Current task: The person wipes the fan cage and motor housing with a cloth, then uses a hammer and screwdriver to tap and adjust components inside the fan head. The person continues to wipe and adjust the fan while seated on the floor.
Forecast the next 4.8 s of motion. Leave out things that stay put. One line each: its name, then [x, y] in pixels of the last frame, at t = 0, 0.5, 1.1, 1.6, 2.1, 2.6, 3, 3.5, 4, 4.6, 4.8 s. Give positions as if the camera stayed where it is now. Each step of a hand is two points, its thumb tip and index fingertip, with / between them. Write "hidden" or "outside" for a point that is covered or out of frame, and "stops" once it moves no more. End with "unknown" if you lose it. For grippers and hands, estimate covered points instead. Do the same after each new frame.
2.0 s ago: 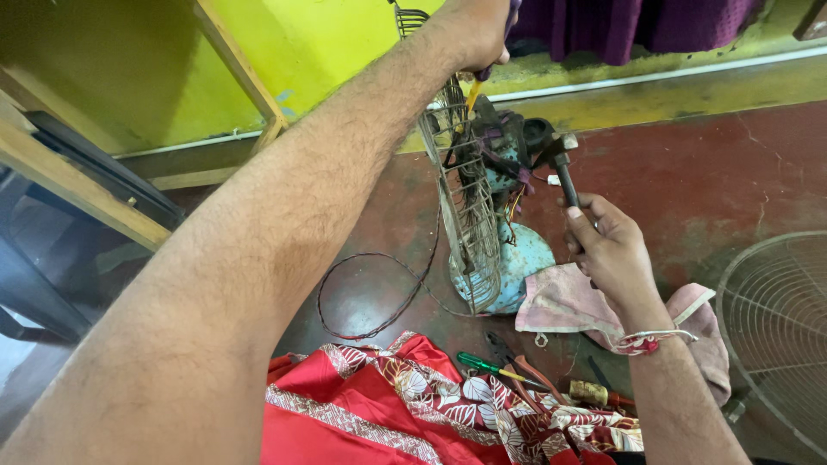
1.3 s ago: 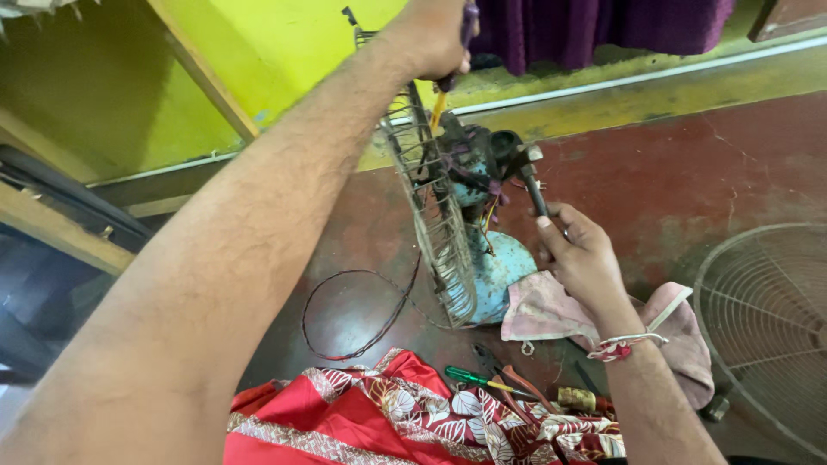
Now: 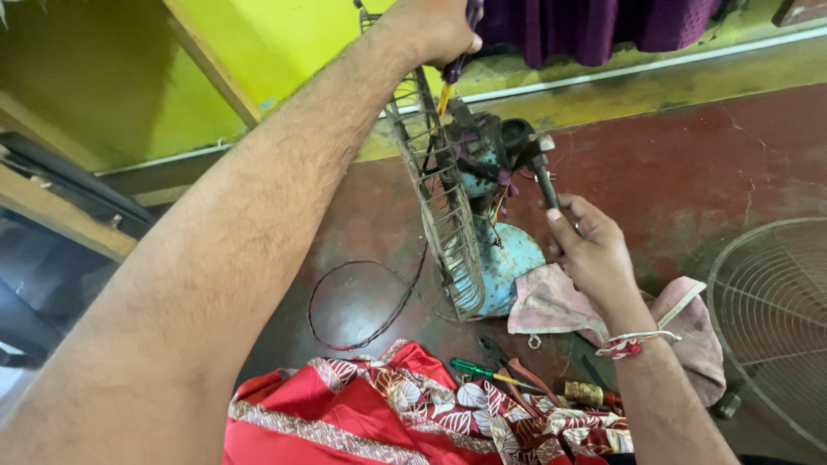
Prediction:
blue table fan with wire cage: [469, 191] [485, 180] [492, 167] [476, 180] [459, 185] stops
purple-handled screwdriver: [454, 68] [447, 68] [460, 59] [456, 70] [457, 74] [459, 73] [462, 69] [459, 72] [458, 78] [459, 92] [471, 86]
metal hammer: [543, 177] [548, 169] [539, 170] [541, 172] [519, 173] [508, 183] stops
left hand: [479, 46]/[463, 29] [464, 59]/[459, 29] [480, 51]/[468, 22] [473, 57]/[471, 32] [479, 60]/[475, 33] [485, 48]/[483, 32] [491, 39]/[490, 23] [490, 50]/[491, 35] [489, 57]/[483, 34] [487, 85]/[489, 61] [500, 76]/[504, 53]
right hand: [550, 214]/[542, 208] [549, 206]/[541, 199] [544, 207]/[532, 194] [542, 208]/[534, 197] [528, 212]/[513, 202] [518, 216]/[502, 209] stops

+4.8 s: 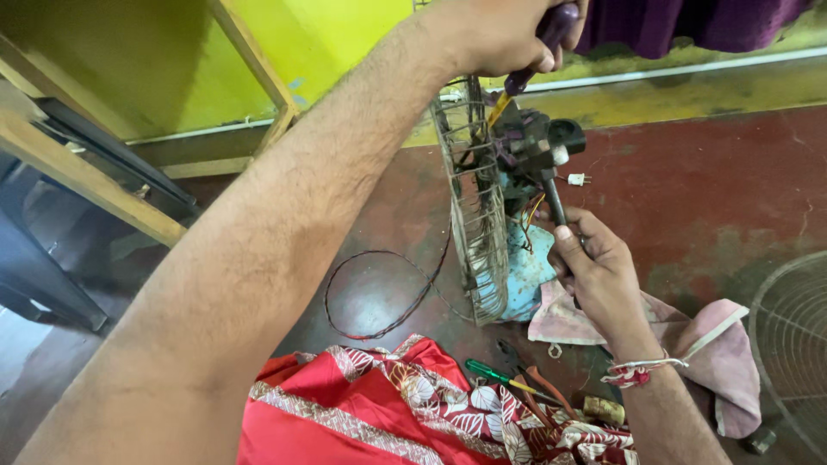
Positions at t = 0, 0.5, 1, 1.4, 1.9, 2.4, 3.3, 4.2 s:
purple-handled screwdriver: [518, 79] [515, 83] [521, 91] [517, 87] [518, 90] [516, 90] [546, 52] [543, 52]
metal hammer: [552, 194] [551, 193] [552, 190] [553, 191] [555, 192] [555, 192] [688, 16] outside
left hand: [553, 69]/[561, 44] [545, 50]/[569, 39] [552, 69]/[580, 41] [554, 63]/[569, 26] [554, 69]/[562, 29] [555, 71]/[560, 31] [553, 71]/[545, 61] [554, 68]/[542, 64]
right hand: [556, 229]/[538, 218] [554, 229]/[539, 217] [557, 228]/[542, 216] [557, 227]/[541, 214] [558, 227]/[542, 217] [560, 228]/[543, 218] [684, 67]/[672, 56] [701, 2]/outside

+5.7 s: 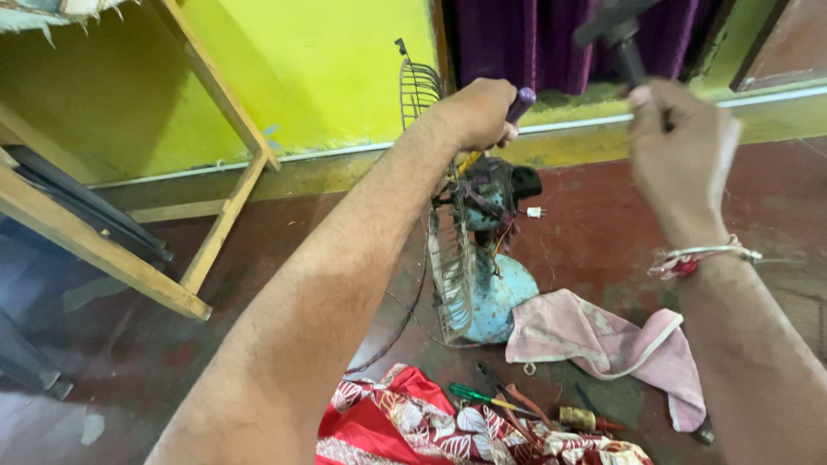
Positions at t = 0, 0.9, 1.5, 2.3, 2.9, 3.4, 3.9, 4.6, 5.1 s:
metal hammer: [631, 62] [664, 36] [648, 36] [695, 9] [651, 15] [569, 83] [644, 20] [582, 89] [668, 17]
right hand: [640, 92]/[630, 94] [637, 84]/[630, 83] [647, 71]/[642, 66] [670, 58]/[658, 56] [650, 70]/[644, 66] [606, 92]/[607, 90] [654, 59]/[644, 62] [621, 98]/[611, 88] [647, 76]/[633, 75]

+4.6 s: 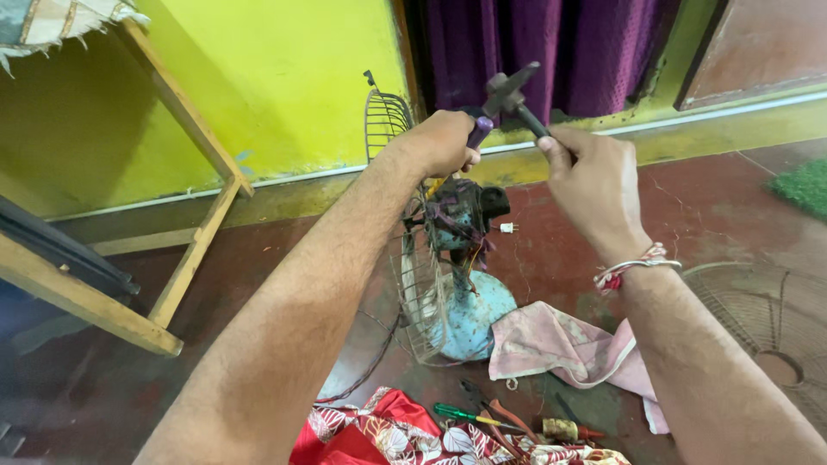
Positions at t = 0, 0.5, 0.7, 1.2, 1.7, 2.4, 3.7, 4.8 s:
purple-handled screwdriver: [472, 141] [470, 139] [466, 142] [470, 139] [466, 149] [467, 151] [342, 144] [379, 384]
metal hammer: [531, 121] [597, 58] [555, 82] [543, 92] [562, 92] [580, 83] [527, 215] [496, 360]
left hand: [476, 160]/[463, 158] [475, 156]/[463, 152] [478, 152]/[465, 145] [472, 156]/[462, 155] [478, 160]/[464, 155] [476, 162]/[465, 159] [369, 85]/[372, 93] [376, 375]/[376, 381]
right hand: [566, 128]/[556, 120] [586, 109]/[574, 108] [569, 114]/[564, 115] [569, 104]/[564, 102] [580, 111]/[576, 114] [589, 108]/[580, 113] [552, 230]/[540, 233] [505, 371]/[500, 380]

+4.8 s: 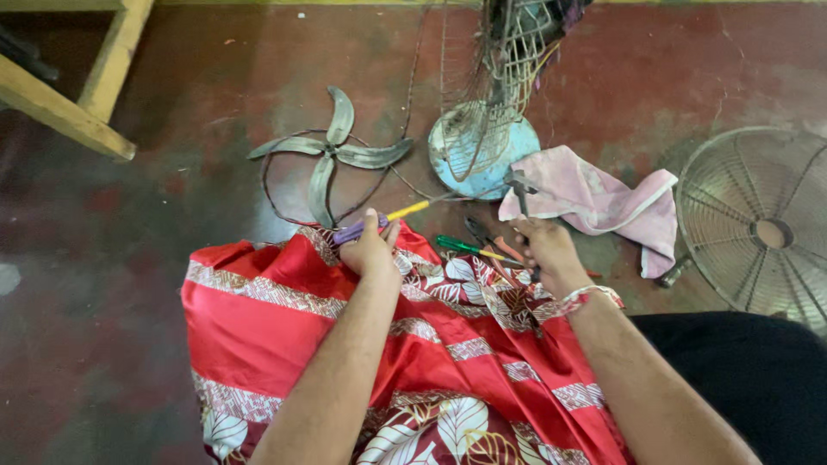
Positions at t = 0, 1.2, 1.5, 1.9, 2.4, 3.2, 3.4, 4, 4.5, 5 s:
blue table fan with wire cage: [501, 78] [501, 78] [501, 78] [501, 78] [501, 78] [501, 78] [488, 67] [500, 35] [510, 31] [519, 27]
purple-handled screwdriver: [384, 220] [570, 198] [588, 191] [616, 189] [609, 218] [572, 193] stops
metal hammer: [523, 207] [606, 178] [630, 169] [662, 163] [637, 186] [604, 186] [591, 186] stops
pink cloth: [594, 200] [594, 200] [596, 183] [624, 132] [587, 155] [576, 146] [609, 98] [536, 134] [547, 149] [627, 172]
left hand: [376, 212]/[374, 219] [537, 208]/[546, 186] [547, 203]/[549, 194] [570, 120]/[552, 118] [529, 180]/[505, 181] [522, 212]/[519, 190] [450, 180]/[447, 181] [434, 163]/[453, 142] [521, 195]/[528, 173] [419, 2]/outside
right hand: [520, 221]/[512, 230] [582, 190]/[583, 199] [609, 181]/[611, 190] [629, 180]/[637, 186] [627, 205]/[632, 205] [571, 149]/[578, 142] [602, 112]/[620, 104] [505, 140]/[526, 120] [544, 180]/[556, 171] [652, 158]/[667, 154]

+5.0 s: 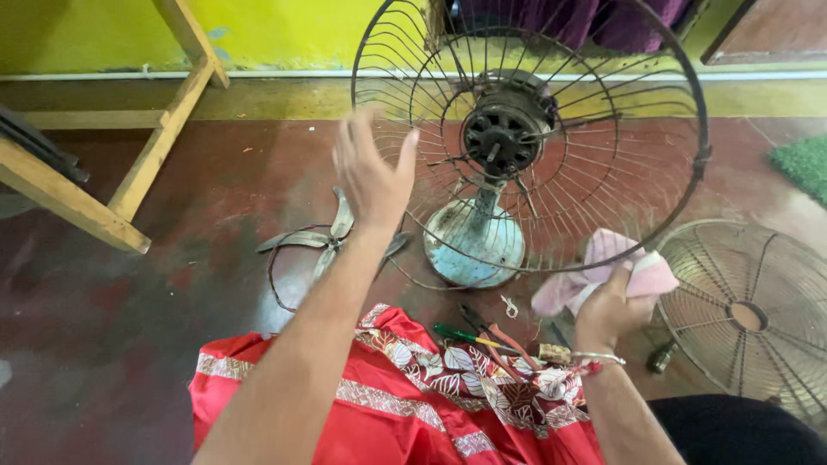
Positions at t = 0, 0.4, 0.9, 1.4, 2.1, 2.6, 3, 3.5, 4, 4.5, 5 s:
blue table fan with wire cage: [499, 155] [501, 150] [509, 156] [505, 148] [505, 146] [508, 147] [508, 147] [509, 146] [510, 131] [505, 143] [508, 141]
pink cloth: [607, 271] [634, 252] [623, 250] [574, 167] [557, 203] [559, 186] [528, 225] [509, 208] [504, 188] [506, 210] [506, 210]
left hand: [413, 135]/[376, 109] [460, 39]/outside [416, 72]/[387, 28] [379, 172]/[344, 137] [373, 173]/[336, 139] [449, 181]/[460, 150] [450, 185]/[455, 160] [436, 191]/[437, 158] [439, 192]/[434, 149] stops
right hand: [628, 256]/[641, 252] [640, 231]/[657, 234] [589, 246]/[619, 232] [524, 175]/[536, 153] [523, 206]/[527, 190] [523, 185]/[528, 161] [499, 230]/[506, 204] [475, 211]/[484, 192] [482, 200]/[496, 179] [480, 214]/[494, 184] [476, 220]/[490, 198]

